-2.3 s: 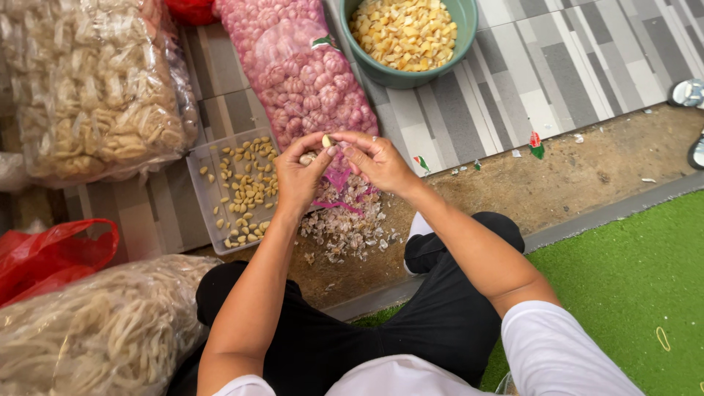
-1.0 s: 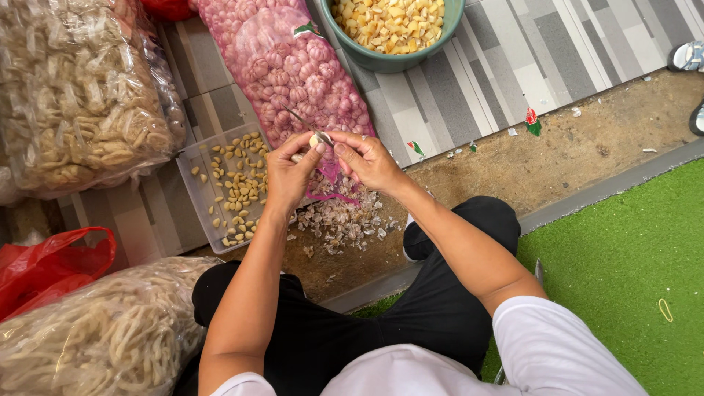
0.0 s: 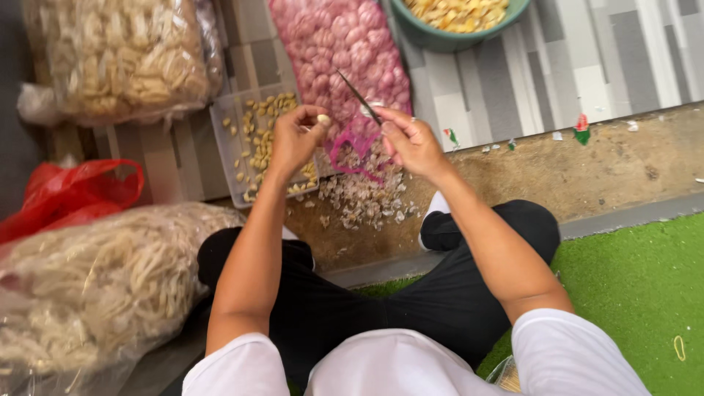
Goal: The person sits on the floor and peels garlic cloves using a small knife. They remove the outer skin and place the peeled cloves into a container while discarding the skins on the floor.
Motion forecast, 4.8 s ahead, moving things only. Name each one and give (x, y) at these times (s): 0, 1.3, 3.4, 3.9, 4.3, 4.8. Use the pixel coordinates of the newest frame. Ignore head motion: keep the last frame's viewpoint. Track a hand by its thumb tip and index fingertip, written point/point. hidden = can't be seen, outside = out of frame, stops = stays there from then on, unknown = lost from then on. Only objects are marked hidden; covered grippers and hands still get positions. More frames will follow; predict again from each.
small knife with pale handle: (370, 110) (374, 47) hidden (321, 118) (324, 110) (322, 94)
garlic clove: (323, 120) (297, 105) hidden hidden hidden hidden
left hand: (324, 126)/(324, 116) (307, 105)/(307, 96) unknown
right hand: (380, 133)/(367, 115) (366, 69)/(358, 68) (316, 123)/(309, 109) (314, 127)/(311, 111) (324, 124)/(319, 113) (323, 109)/(321, 98)

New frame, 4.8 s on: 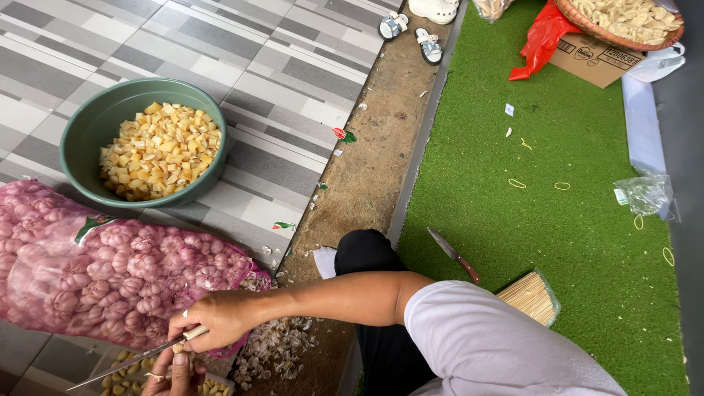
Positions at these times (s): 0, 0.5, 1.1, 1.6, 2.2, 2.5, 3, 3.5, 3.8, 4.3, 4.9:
small knife with pale handle: (171, 343) (155, 355) (164, 356) (161, 359) (156, 362) (139, 384) (145, 369) (145, 368) (158, 368) (162, 357) (167, 366)
garlic clove: (178, 348) hidden hidden hidden hidden (140, 373) (154, 367) (159, 367) (154, 367) (152, 367) (166, 364)
garlic clove: hidden hidden hidden hidden hidden outside (138, 394) outside outside outside outside
left hand: (176, 357)/(177, 343) (146, 357)/(147, 348) (168, 347)/(168, 340) (173, 340)/(168, 336) (139, 368)/(139, 365) (140, 380)/(129, 378) (150, 370)/(143, 368) (150, 378)/(150, 366) (155, 375)/(151, 358) (159, 372)/(145, 364) (151, 375)/(152, 361)
right hand: (186, 351)/(174, 346) (181, 357)/(146, 347) (181, 362)/(145, 354) (152, 366)/(122, 356) (176, 365)/(136, 348) (173, 381)/(130, 368) (176, 368)/(146, 361) (181, 358)/(159, 363) (182, 366)/(158, 369) (190, 351)/(163, 351) (182, 367)/(154, 362)

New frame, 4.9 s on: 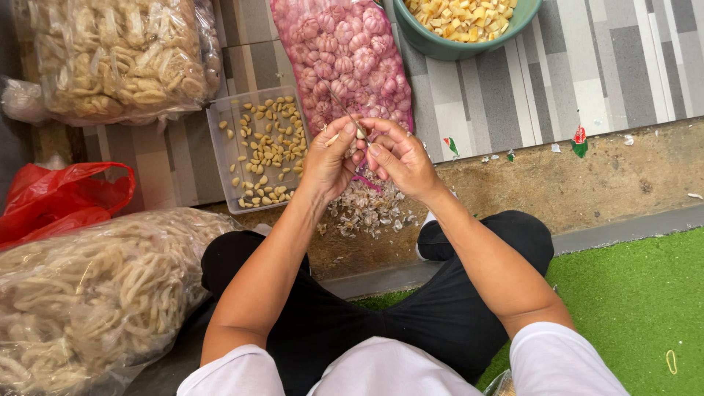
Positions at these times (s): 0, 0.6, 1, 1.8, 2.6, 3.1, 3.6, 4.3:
small knife with pale handle: (365, 134) (363, 124) (367, 126) (363, 127) (365, 124) (361, 130) (362, 127) (371, 117)
left hand: (348, 126)/(355, 119) (359, 135)/(359, 120) (365, 142)/(362, 123) (358, 136)/(357, 121) (352, 134)/(354, 117) (354, 136)/(350, 124) (354, 136)/(355, 122) (347, 133)/(351, 115)
right hand: (372, 147)/(362, 121) (375, 144)/(367, 119) (377, 143)/(369, 130) (377, 146)/(364, 128) (378, 144)/(366, 121) (376, 147)/(363, 121) (377, 146)/(365, 123) (383, 138)/(373, 116)

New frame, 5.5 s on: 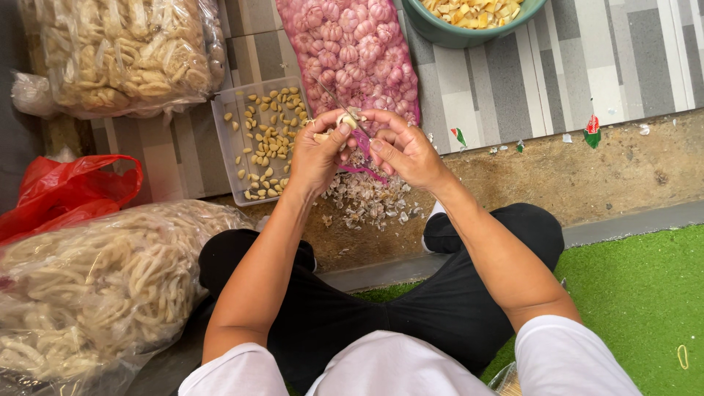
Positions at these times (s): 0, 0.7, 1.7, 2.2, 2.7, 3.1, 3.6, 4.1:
small knife with pale handle: (364, 132) (370, 122) (384, 129) (385, 137) (374, 128) (370, 120) (372, 127) (371, 120)
garlic clove: (320, 137) (322, 137) (252, 124) (347, 154) (365, 129) (368, 125) stops
left hand: (346, 128)/(348, 114) (350, 127)/(354, 111) (276, 107)/(279, 109) (350, 137)/(358, 132) (366, 132)/(378, 114) (371, 131)/(373, 109) stops
right hand: (375, 145)/(363, 119) (380, 141)/(367, 114) (397, 144)/(381, 125) (405, 149)/(396, 144) (391, 143)/(376, 128) (387, 143)/(374, 118) (383, 147)/(375, 117) (381, 143)/(374, 119)

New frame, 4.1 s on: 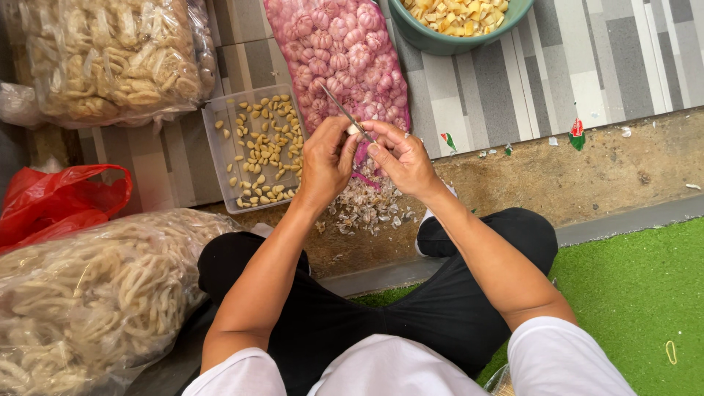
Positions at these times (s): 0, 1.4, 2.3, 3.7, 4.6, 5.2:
small knife with pale handle: (359, 126) (365, 128) (367, 135) (364, 131) (350, 129) (373, 122)
left hand: (359, 134)/(358, 117) (358, 139)/(362, 127) (357, 139)/(362, 118) (345, 132)/(352, 125) (358, 140)/(358, 124) (351, 134)/(349, 114)
right hand: (369, 149)/(362, 125) (379, 146)/(367, 126) (376, 152)/(363, 132) (373, 149)/(362, 129) (375, 152)/(362, 128) (382, 142)/(371, 114)

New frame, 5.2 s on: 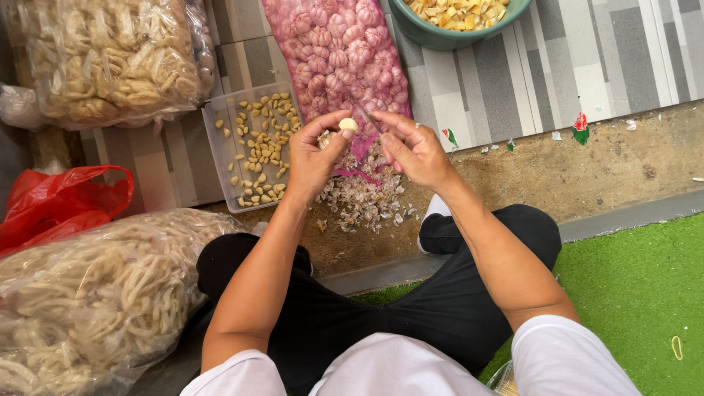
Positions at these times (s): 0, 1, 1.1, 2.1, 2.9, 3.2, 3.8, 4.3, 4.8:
small knife with pale handle: (372, 121) (363, 128) (362, 130) (364, 134) (359, 131) (361, 133) (359, 125) (370, 120) (363, 130)
garlic clove: (348, 124) (349, 127) (349, 127) (355, 135) (353, 134) (353, 134) (351, 131) (331, 117) (353, 129)
left hand: (350, 133)/(348, 113) (349, 135)/(351, 115) (350, 135)/(352, 115) (353, 142)/(363, 125) (351, 140)/(359, 118) (352, 139)/(358, 119) (350, 135)/(354, 122) (330, 121)/(335, 110) (348, 133)/(352, 125)
right hand: (381, 141)/(370, 113) (375, 146)/(363, 121) (376, 149)/(363, 121) (374, 152)/(363, 127) (374, 151)/(362, 127) (375, 152)/(362, 128) (375, 147)/(364, 122) (382, 140)/(370, 116) (373, 149)/(363, 124)

